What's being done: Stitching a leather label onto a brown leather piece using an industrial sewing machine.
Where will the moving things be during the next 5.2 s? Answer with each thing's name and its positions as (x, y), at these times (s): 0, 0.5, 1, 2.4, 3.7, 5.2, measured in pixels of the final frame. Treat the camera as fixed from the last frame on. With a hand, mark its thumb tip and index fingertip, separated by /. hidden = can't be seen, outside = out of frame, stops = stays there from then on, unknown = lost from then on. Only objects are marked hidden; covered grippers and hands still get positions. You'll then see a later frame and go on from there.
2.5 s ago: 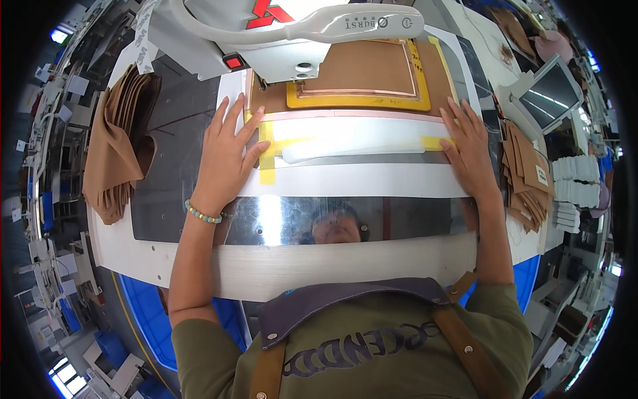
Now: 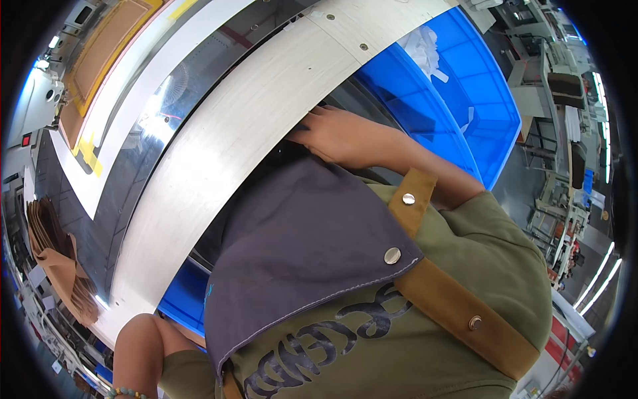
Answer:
small brown leather piece with white label: hidden hidden hidden hidden outside (137, 81)
right hand: (313, 146)/(284, 136) (304, 140)/(282, 132) (303, 138)/(283, 129) (299, 137)/(285, 126) outside (170, 71)/(157, 59)

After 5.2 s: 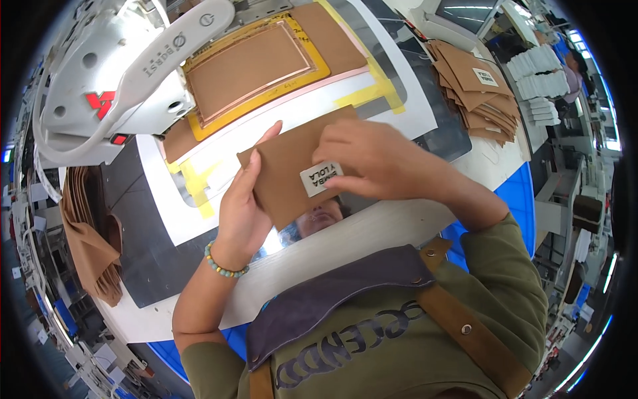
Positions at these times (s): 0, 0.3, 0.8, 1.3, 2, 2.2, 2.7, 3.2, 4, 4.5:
small brown leather piece with white label: (296, 168) (305, 176) (251, 44) (233, 76) (246, 59) (244, 65) (243, 64) (244, 59) (240, 82) (254, 110)
left hand: (255, 148)/(283, 127) (255, 162)/(282, 145) (158, 152)/(171, 140) (160, 140)/(162, 131) (184, 110)/(185, 80) (183, 103)/(181, 73) (184, 102)/(188, 78) (184, 100)/(185, 73) (171, 119)/(174, 105) (159, 150)/(160, 142)
right hand: (332, 179)/(324, 160) (331, 181)/(331, 172) (263, 32)/(260, 31) (238, 67)/(234, 69) (228, 97)/(219, 94) (227, 113)/(212, 116) (230, 109)/(207, 122) (222, 109)/(206, 118) (223, 89)/(205, 93) (230, 105)/(212, 114)

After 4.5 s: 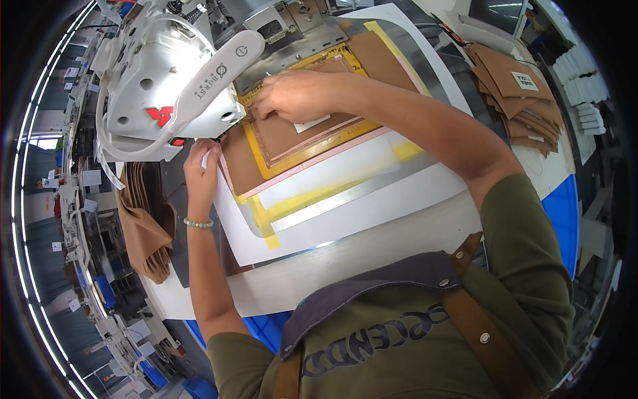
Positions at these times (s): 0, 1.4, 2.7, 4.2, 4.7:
small brown leather piece with white label: (303, 116) (318, 120) (283, 133) (239, 153) (236, 150)
left hand: (214, 150)/(216, 142) (297, 161)/(295, 128) (293, 155)/(284, 128) (263, 203)/(261, 170) (274, 200)/(273, 165)
right hand: (279, 111)/(263, 119) (369, 97)/(355, 91) (328, 114)/(312, 108) (290, 141)/(266, 140) (300, 135)/(271, 137)

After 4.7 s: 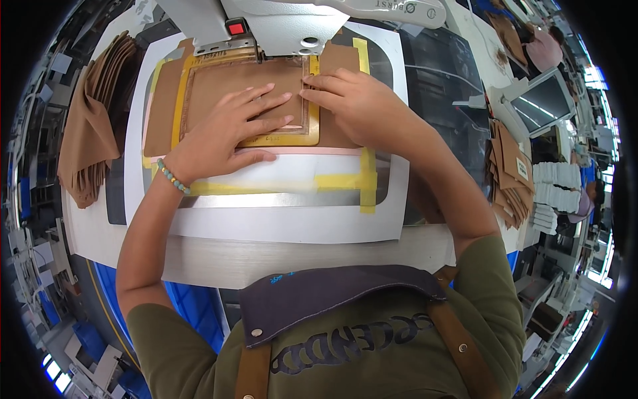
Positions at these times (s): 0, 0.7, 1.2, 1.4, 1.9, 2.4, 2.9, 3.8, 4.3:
small brown leather piece with white label: (245, 88) (243, 69) (238, 53) (249, 54) (243, 60) (243, 60) (243, 60) (185, 104) (128, 143)
large brown leather panel: (251, 98) (251, 98) (251, 98) (251, 98) (251, 98) (251, 98) (355, 58) (190, 102) (124, 162)
left hand: (271, 159)/(290, 121) (275, 121)/(292, 95) (271, 85)/(283, 69) (235, 81)/(245, 68) (167, 88)/(168, 69) (189, 82)/(193, 62) (250, 73)/(246, 64) (120, 153)/(114, 136) (57, 201)/(55, 197)
right hand: (334, 108)/(306, 93) (379, 93)/(363, 80) (379, 91)/(366, 81) (382, 91)/(367, 81) (401, 104)/(388, 92) (378, 114)/(366, 101) (369, 127)/(360, 116) (376, 121)/(365, 113) (382, 117)/(369, 109)

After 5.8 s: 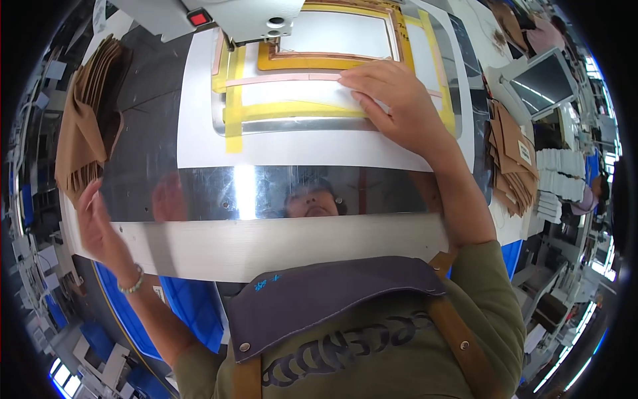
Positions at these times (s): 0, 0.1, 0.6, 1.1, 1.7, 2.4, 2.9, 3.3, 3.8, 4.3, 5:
thin white backing strip: (305, 98) (305, 98) (305, 98) (305, 98) (305, 98) (309, 103) (309, 106) (361, 72) (321, 51) (309, 49) (331, 49)
left hand: (96, 197)/(96, 183) (165, 141)/(166, 125) (273, 117)/(269, 92) (278, 109)/(268, 96) (271, 99)/(263, 99) (274, 106)/(274, 83) (266, 100)/(266, 93) (254, 95)/(254, 84) (266, 104)/(255, 66) stops
right hand: (361, 94)/(349, 81) (358, 100)/(348, 87) (352, 111)/(344, 101) (350, 110)/(340, 100) (333, 96)/(326, 82) (295, 94)/(295, 88) (295, 97)/(296, 91) (334, 49)/(320, 44) (312, 41)/(304, 39) (293, 49)/(283, 46) (363, 38)/(359, 38)

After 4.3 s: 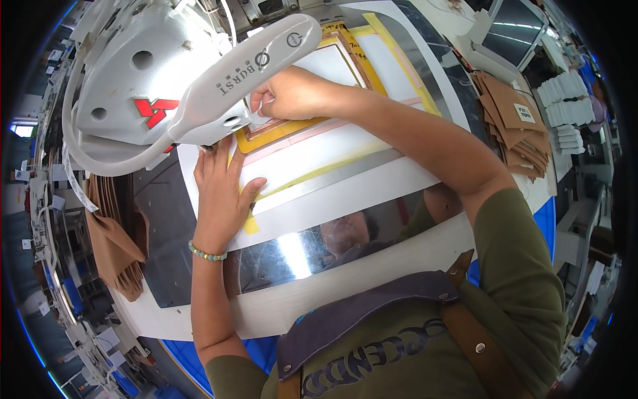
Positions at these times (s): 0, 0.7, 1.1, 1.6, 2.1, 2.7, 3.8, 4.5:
thin white backing strip: (281, 106) (301, 100) (303, 100) (303, 100) (298, 101) (302, 98) (284, 110) (284, 110)
large brown leather panel: (114, 247) (114, 247) (114, 247) (114, 247) (114, 247) (114, 247) (97, 258) (174, 263)
left hand: (265, 178)/(241, 141) (262, 174)/(241, 144) (263, 173)/(242, 143) (261, 174)/(240, 145) (257, 175)/(242, 145) (263, 172)/(247, 143) (83, 263)/(82, 260) (226, 302)/(222, 293)
right hand: (267, 114)/(257, 113) (324, 75)/(320, 76) (352, 83)/(352, 86) (357, 85)/(354, 89) (352, 80)/(345, 87) (269, 104)/(253, 103) (325, 87)/(309, 88) (210, 215)/(196, 216)

